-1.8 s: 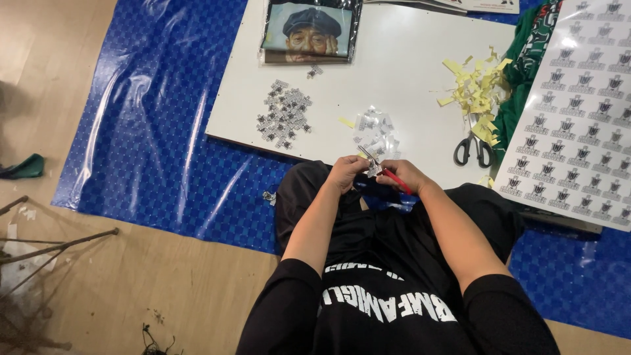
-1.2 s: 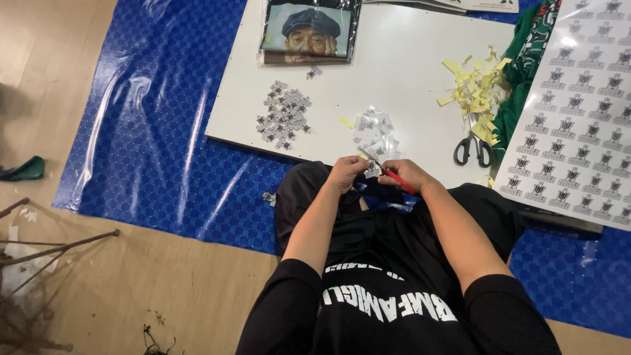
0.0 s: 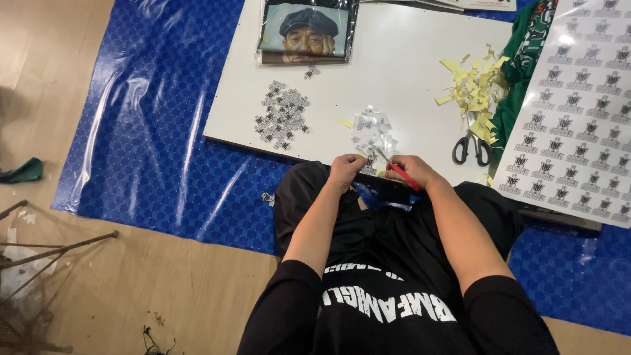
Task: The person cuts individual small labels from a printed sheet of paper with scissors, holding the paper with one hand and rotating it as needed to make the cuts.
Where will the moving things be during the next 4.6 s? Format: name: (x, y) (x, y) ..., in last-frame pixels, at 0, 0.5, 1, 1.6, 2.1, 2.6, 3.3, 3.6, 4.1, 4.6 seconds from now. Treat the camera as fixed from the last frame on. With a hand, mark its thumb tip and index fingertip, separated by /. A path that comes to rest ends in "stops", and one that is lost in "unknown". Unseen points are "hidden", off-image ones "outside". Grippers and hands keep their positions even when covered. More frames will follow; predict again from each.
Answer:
red-handled scissors: (392, 166) (401, 159) (411, 134) (440, 53) (455, 16) (450, 49) (431, 126) (420, 143) (427, 146) (427, 150)
small printed logo label with yellow backing: (367, 165) (319, 133) hidden hidden hidden hidden hidden hidden hidden hidden
small printed logo label: hidden hidden hidden hidden hidden hidden hidden hidden (390, 119) (405, 107)
left hand: (368, 162)/(366, 162) (311, 136)/(310, 130) (365, 134)/(361, 126) (401, 97)/(395, 93) (421, 57)/(420, 56) (439, 96)/(434, 95) (387, 140)/(380, 130) (379, 143)/(375, 131) (395, 124)/(385, 123) (400, 111)/(399, 109)
right hand: (382, 177)/(389, 171) (392, 169)/(400, 158) (404, 145)/(411, 132) (457, 57)/(446, 47) (484, 21)/(467, 9) (471, 54)/(467, 52) (440, 134)/(433, 131) (430, 151)/(423, 144) (438, 154)/(431, 143) (437, 159)/(430, 150)

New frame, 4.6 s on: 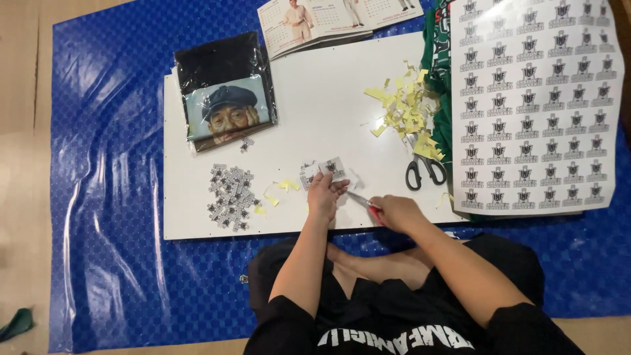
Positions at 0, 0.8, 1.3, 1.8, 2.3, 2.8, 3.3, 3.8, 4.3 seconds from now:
red-handled scissors: (369, 205) (381, 191) (389, 184) (384, 185) (388, 181) (386, 183) (380, 191) (391, 177) (379, 196)
small printed logo label: (333, 169) (373, 200) (374, 187) (377, 197) (374, 187) (377, 195) (373, 199) (370, 190) (349, 176)
left hand: (329, 175)/(329, 171) (370, 201)/(371, 196) (367, 193)/(368, 196) (369, 193)/(371, 191) (363, 190)/(364, 190) (365, 193)/(366, 189) (373, 199)/(369, 182) (379, 198)/(375, 195) (354, 182)/(350, 189)
right hand: (380, 214)/(373, 203) (381, 201)/(378, 185) (381, 195)/(387, 174) (381, 198)/(381, 179) (382, 195)/(388, 174) (381, 198)/(383, 177) (378, 205)/(377, 185) (382, 189)/(388, 169) (372, 207)/(372, 195)

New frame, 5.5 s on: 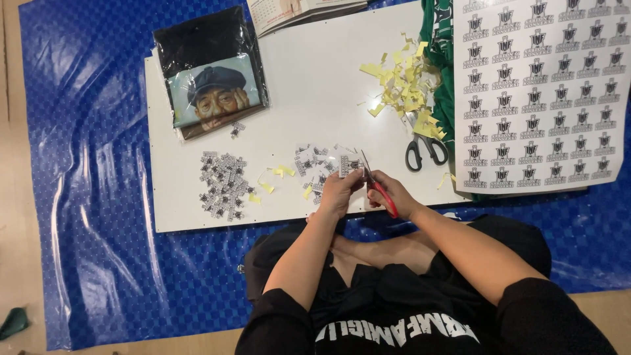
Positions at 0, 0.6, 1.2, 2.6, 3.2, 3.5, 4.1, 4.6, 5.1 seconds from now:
left hand: (362, 170)/(357, 175) (364, 171)/(359, 176) (364, 170)/(360, 175) (369, 174)/(363, 176) (369, 173)/(363, 176) (370, 174)/(364, 176) (370, 176)/(366, 181) (372, 177)/(366, 180) (373, 177)/(372, 179)

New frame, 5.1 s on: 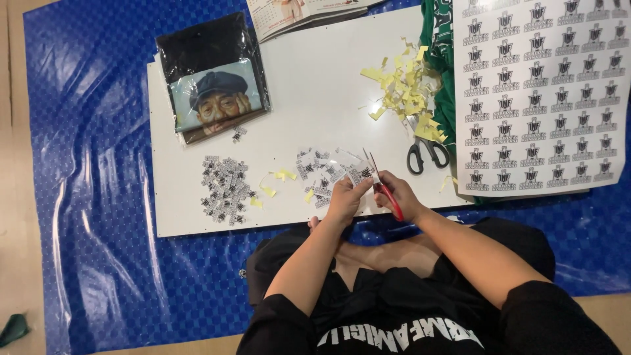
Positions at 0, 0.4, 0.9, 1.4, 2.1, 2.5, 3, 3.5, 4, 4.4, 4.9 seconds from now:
red-handled scissors: (381, 184) (382, 184) (383, 182) (384, 182) (383, 185) (383, 184) (383, 184) (381, 182) (381, 185) (381, 185) (436, 140)
small printed logo label: (361, 175) (361, 174) (361, 173) (359, 175) (356, 176) (356, 174) (353, 167) (356, 163) (355, 164) (357, 163) (344, 159)
left hand: (373, 180)/(372, 182) (372, 181)/(371, 183) (371, 180)/(369, 182) (368, 183)/(366, 185) (365, 187)/(363, 185) (362, 186)/(360, 184) (356, 180)/(353, 180) (359, 175)/(355, 182) (358, 176)/(352, 185) (359, 177)/(354, 182) (347, 167)/(343, 172)
right hand: (372, 196)/(371, 183) (373, 197)/(372, 183) (376, 195)/(373, 182) (380, 196)/(376, 188) (381, 199)/(380, 192) (382, 200)/(378, 190) (380, 199)/(376, 191) (377, 196)/(376, 187) (376, 199)/(376, 189) (380, 201)/(373, 188) (447, 145)/(417, 127)

